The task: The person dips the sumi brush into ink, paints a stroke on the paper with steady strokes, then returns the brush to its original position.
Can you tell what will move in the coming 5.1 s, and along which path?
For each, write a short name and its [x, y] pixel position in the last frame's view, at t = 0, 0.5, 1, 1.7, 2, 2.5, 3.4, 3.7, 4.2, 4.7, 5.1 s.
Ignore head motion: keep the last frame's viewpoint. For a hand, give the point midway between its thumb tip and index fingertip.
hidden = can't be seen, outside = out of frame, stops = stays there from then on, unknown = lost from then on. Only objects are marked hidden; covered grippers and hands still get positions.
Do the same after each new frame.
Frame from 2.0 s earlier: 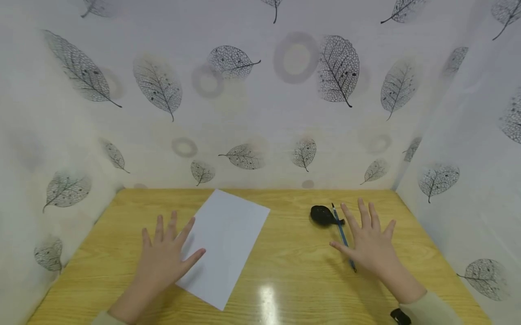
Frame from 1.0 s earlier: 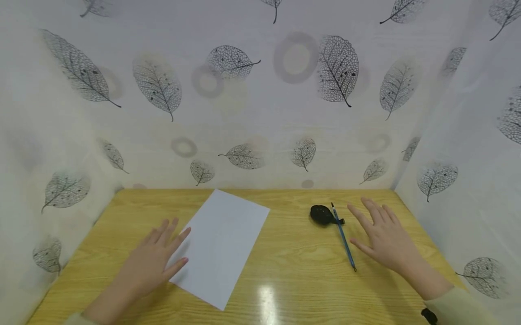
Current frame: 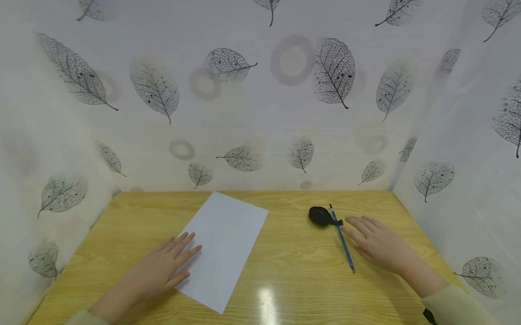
white sheet of paper: [220, 248] [220, 248] [220, 248] [220, 246] [224, 247] [228, 246] [237, 245] [238, 245] [240, 243] [245, 242] [253, 241]
blue-handled sumi brush: [342, 237] [342, 237] [342, 237] [342, 237] [342, 237] [342, 237] [340, 237] [341, 235] [341, 229] [340, 228] [336, 225]
left hand: [195, 261] [193, 264] [190, 265] [196, 268] [202, 270] [206, 269] [213, 270] [214, 269] [218, 270] [226, 268] [235, 267]
right hand: [347, 237] [344, 240] [344, 241] [342, 243] [342, 243] [341, 243] [341, 243] [342, 239] [342, 233] [341, 231] [336, 227]

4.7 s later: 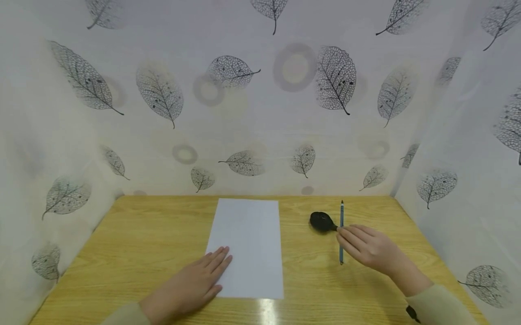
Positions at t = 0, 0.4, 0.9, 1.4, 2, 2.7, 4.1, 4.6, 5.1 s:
white sheet of paper: [247, 246] [254, 246] [258, 245] [261, 243] stops
blue-handled sumi brush: [342, 233] [337, 229] [336, 225] [340, 219] [342, 213] [341, 212] [353, 213] [361, 214] [367, 215]
left hand: [227, 272] [236, 271] [242, 271] [245, 270] [247, 271] [247, 273] [238, 275] stops
right hand: [343, 236] [338, 232] [337, 224] [338, 218] [340, 211] [342, 212] [357, 211] [364, 211] [370, 213]

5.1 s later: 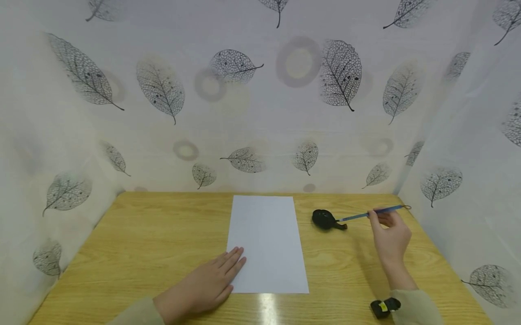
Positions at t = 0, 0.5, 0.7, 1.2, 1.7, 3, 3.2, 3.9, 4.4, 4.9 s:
blue-handled sumi brush: [370, 213] [368, 213] [371, 214] [368, 213] [372, 215] [370, 208] [367, 206] [348, 203] [330, 206] [315, 209]
right hand: [374, 211] [372, 210] [374, 211] [372, 210] [376, 212] [376, 204] [372, 203] [351, 200] [333, 202] [316, 206]

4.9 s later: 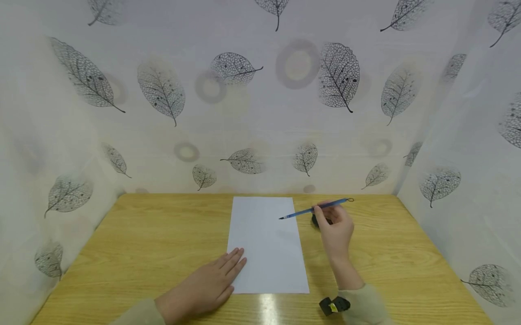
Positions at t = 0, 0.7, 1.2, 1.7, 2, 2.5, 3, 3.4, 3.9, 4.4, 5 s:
blue-handled sumi brush: [314, 209] [296, 215] [288, 216] [280, 216] [277, 216] stops
right hand: [316, 207] [298, 212] [289, 212] [281, 213] [279, 213] stops

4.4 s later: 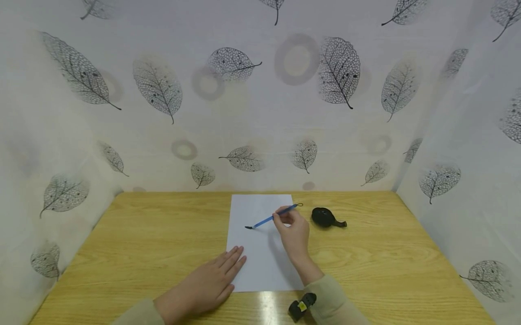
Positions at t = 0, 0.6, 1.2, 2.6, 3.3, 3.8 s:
blue-handled sumi brush: [274, 217] [275, 216] [280, 216] [297, 217] [304, 217] [306, 217]
right hand: [274, 214] [275, 214] [280, 213] [299, 214] [306, 214] [307, 214]

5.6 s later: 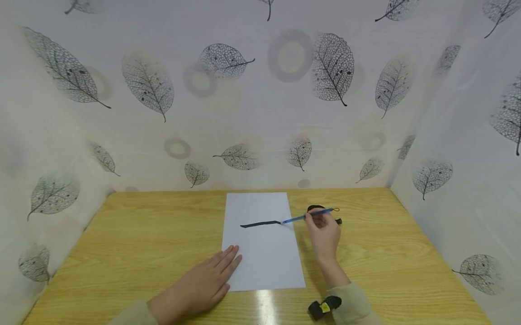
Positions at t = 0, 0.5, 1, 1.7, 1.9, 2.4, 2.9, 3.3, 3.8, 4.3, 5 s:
blue-handled sumi brush: [306, 216] [305, 215] [303, 212] [304, 208] [304, 207] [308, 206] [314, 205] [318, 205] [322, 204] [328, 205] [333, 206]
right hand: [307, 214] [306, 213] [305, 210] [304, 206] [305, 206] [307, 204] [315, 204] [318, 204] [321, 204] [327, 204] [333, 206]

